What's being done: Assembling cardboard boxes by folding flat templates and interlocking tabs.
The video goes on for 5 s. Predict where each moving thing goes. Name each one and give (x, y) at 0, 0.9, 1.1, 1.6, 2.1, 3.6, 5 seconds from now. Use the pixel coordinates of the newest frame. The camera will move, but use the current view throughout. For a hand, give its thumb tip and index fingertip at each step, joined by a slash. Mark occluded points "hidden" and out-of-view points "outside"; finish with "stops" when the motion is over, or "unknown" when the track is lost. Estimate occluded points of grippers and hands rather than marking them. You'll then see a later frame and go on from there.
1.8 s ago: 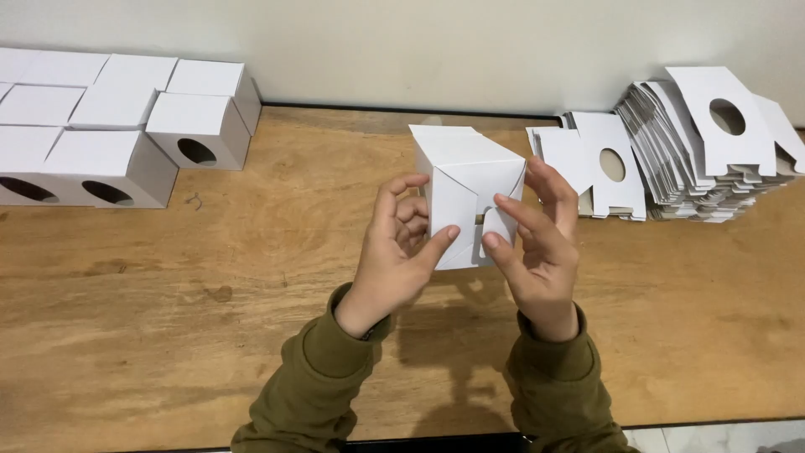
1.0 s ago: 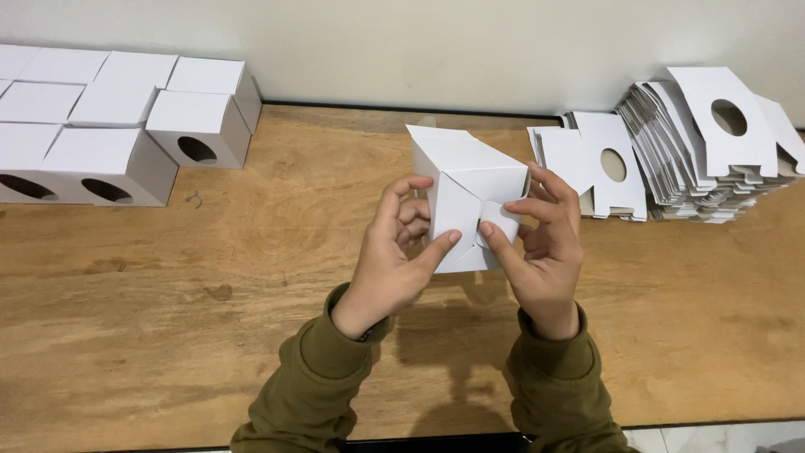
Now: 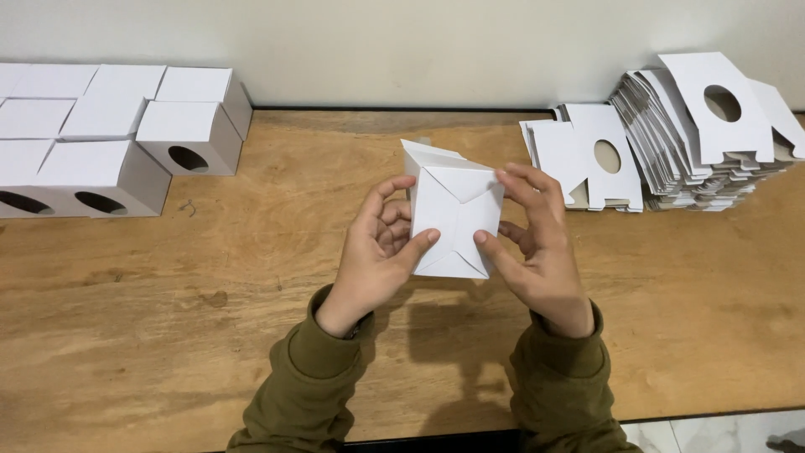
white cardboard box with oval window: (452, 211) (455, 201) (453, 184) (464, 161) (477, 168) (470, 180) (474, 234)
left hand: (432, 236)/(411, 181) (431, 241)/(421, 171) (423, 237)/(415, 172) (439, 233)/(479, 229) (420, 208)/(400, 169) (407, 223)/(396, 154) (400, 287)/(429, 183)
right hand: (480, 235)/(496, 175) (470, 231)/(504, 157) (469, 231)/(506, 156) (494, 228)/(538, 160) (519, 236)/(563, 150) (487, 226)/(541, 171) (504, 312)/(517, 183)

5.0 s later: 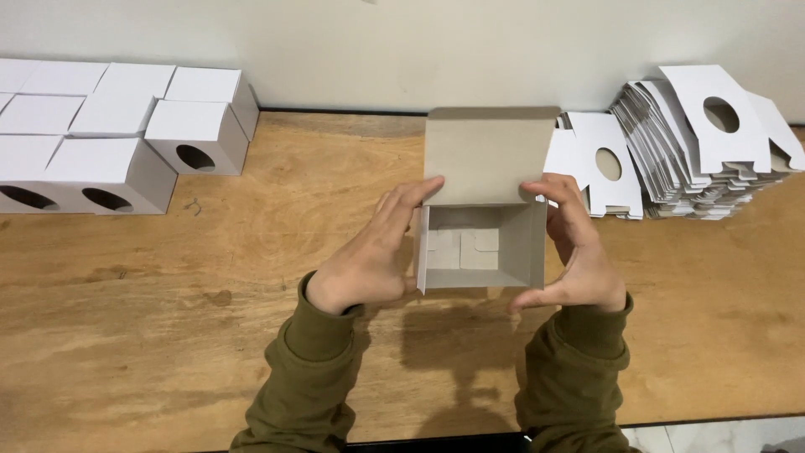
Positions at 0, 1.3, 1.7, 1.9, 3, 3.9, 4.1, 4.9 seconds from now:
white cardboard box with oval window: (483, 233) (460, 216) (459, 210) (464, 212) (461, 215) stops
left hand: (408, 284)/(441, 181) (397, 265)/(416, 159) (396, 266)/(411, 156) (403, 269)/(419, 159) (421, 219)/(417, 159) (431, 269)/(435, 198) (431, 271)/(435, 203) (427, 268)/(402, 184)
right hand: (512, 311)/(526, 184) (511, 220)/(521, 181) (507, 215)/(514, 167) (519, 206)/(499, 163) (501, 223)/(496, 153) (557, 223)/(598, 142) (637, 245)/(626, 160) (517, 261)/(519, 251)

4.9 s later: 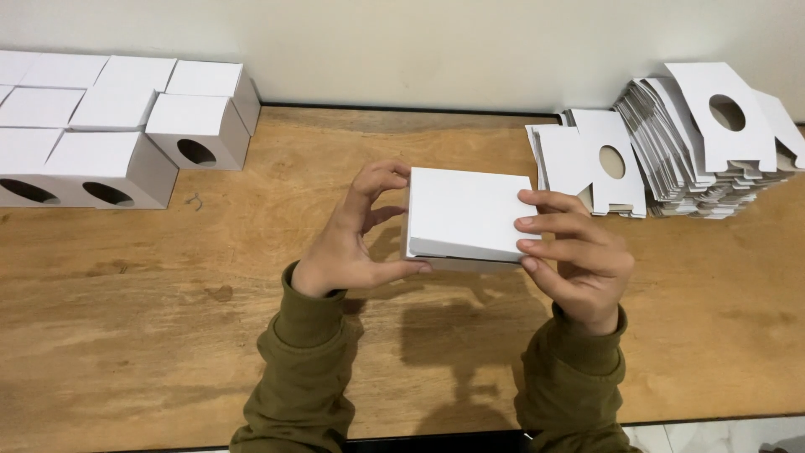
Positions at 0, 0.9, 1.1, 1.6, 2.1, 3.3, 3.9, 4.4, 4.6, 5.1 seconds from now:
white cardboard box with oval window: (468, 219) (463, 219) (463, 217) (469, 220) (460, 215) (493, 188) (483, 172) (486, 162) (483, 167) (437, 180)
left hand: (430, 267)/(405, 183) (425, 270)/(413, 180) (430, 274)/(429, 191) (444, 275)/(446, 204) (438, 265)/(441, 206) (431, 222)/(436, 174) (413, 194)/(411, 159) (418, 207)/(417, 180) (414, 220)/(412, 176) (385, 223)/(389, 163)
right hand: (521, 261)/(523, 250) (508, 263)/(507, 258) (517, 258)/(511, 255) (459, 262)/(448, 261) (443, 263)/(438, 259) (493, 245)/(555, 139) (544, 199)/(597, 147) (511, 213)/(574, 145) (516, 214)/(555, 155) (463, 219)/(476, 159)

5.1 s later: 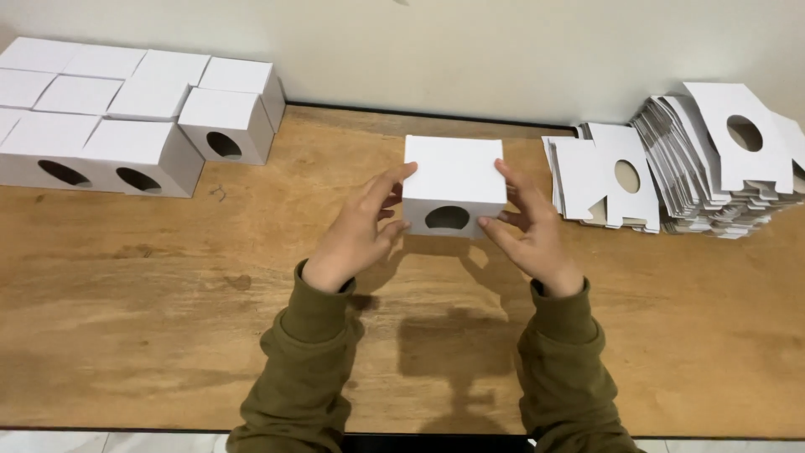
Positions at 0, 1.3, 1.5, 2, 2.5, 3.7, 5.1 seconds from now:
white cardboard box with oval window: (454, 185) (249, 164) (243, 158) (238, 158) (206, 162) stops
white cardboard box template with oval window: (605, 175) (605, 175) (605, 175) (605, 175) (605, 175) (587, 165) (475, 177)
left hand: (406, 222)/(414, 164) (177, 189)/(177, 156) (180, 187)/(171, 148) (172, 186)/(171, 143) (232, 161)/(229, 133) (582, 184)/(574, 140) (473, 227)/(395, 150)
right hand: (482, 222)/(497, 164) (250, 191)/(246, 148) (242, 183)/(238, 138) (236, 181)/(236, 136) (421, 172)/(423, 153) (595, 178)/(658, 168) (432, 260)/(511, 211)

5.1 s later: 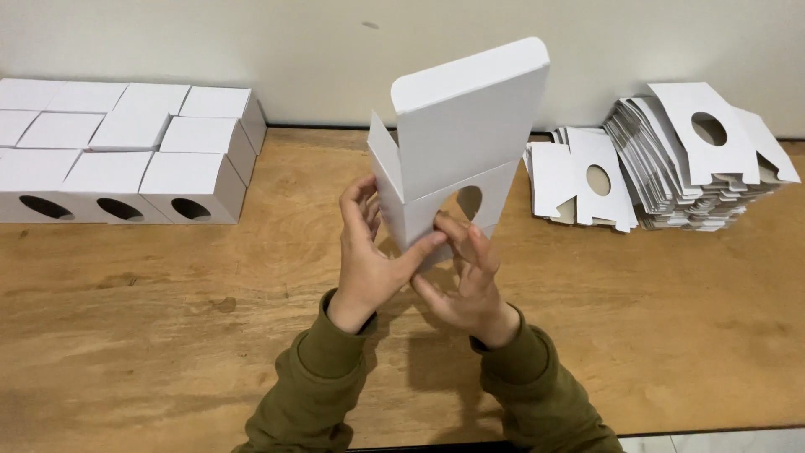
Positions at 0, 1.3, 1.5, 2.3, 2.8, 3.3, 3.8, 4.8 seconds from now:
white cardboard box template with oval window: (453, 189) (463, 213) (455, 203) (448, 209) (456, 226) (460, 251) (450, 229) (491, 154)
left hand: (445, 239)/(367, 168) (410, 219)/(441, 234) (394, 214)/(418, 233) (378, 219)/(396, 243) (373, 199)/(377, 173) (389, 211)/(400, 204) (371, 192)/(374, 179) (398, 227)/(399, 201)
right hand: (413, 273)/(483, 221) (495, 222)/(518, 205) (500, 223)/(521, 210) (563, 221)/(540, 207) (548, 209)/(538, 211) (559, 207)/(542, 213) (514, 222)/(511, 216) (582, 194)/(563, 208)

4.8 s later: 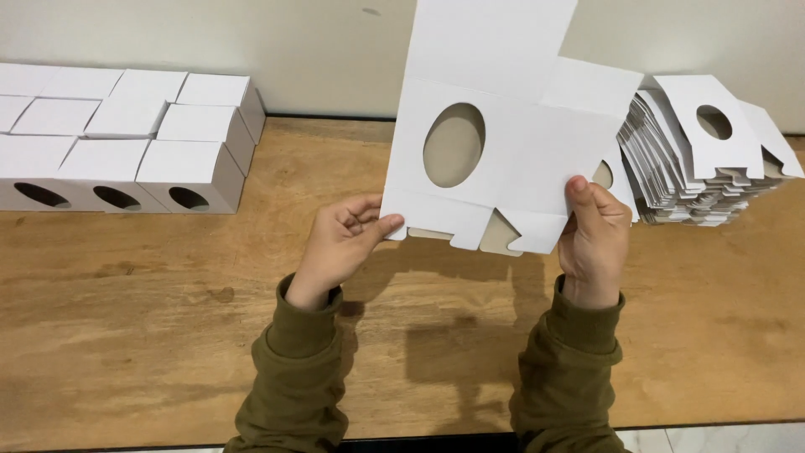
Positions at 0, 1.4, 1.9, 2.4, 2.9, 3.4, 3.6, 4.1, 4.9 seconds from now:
white cardboard box template with oval window: (493, 145) (472, 202) (471, 194) (452, 186) (450, 188) (459, 202) (458, 199) (451, 191) (448, 194)
left hand: (399, 218)/(399, 191) (395, 314)/(435, 191) (399, 204)/(399, 190) (427, 223)/(372, 153) (426, 231)/(361, 155) (440, 257)/(407, 151) (436, 252)/(408, 161) (430, 247)/(382, 167) (433, 248)/(386, 164)
right hand: (585, 186)/(566, 201) (511, 224)/(539, 154) (496, 210)/(524, 201) (548, 207)/(535, 205) (543, 214)/(531, 198) (508, 250)/(521, 161) (510, 242)/(521, 160) (497, 224)/(491, 176) (493, 241)/(480, 197)

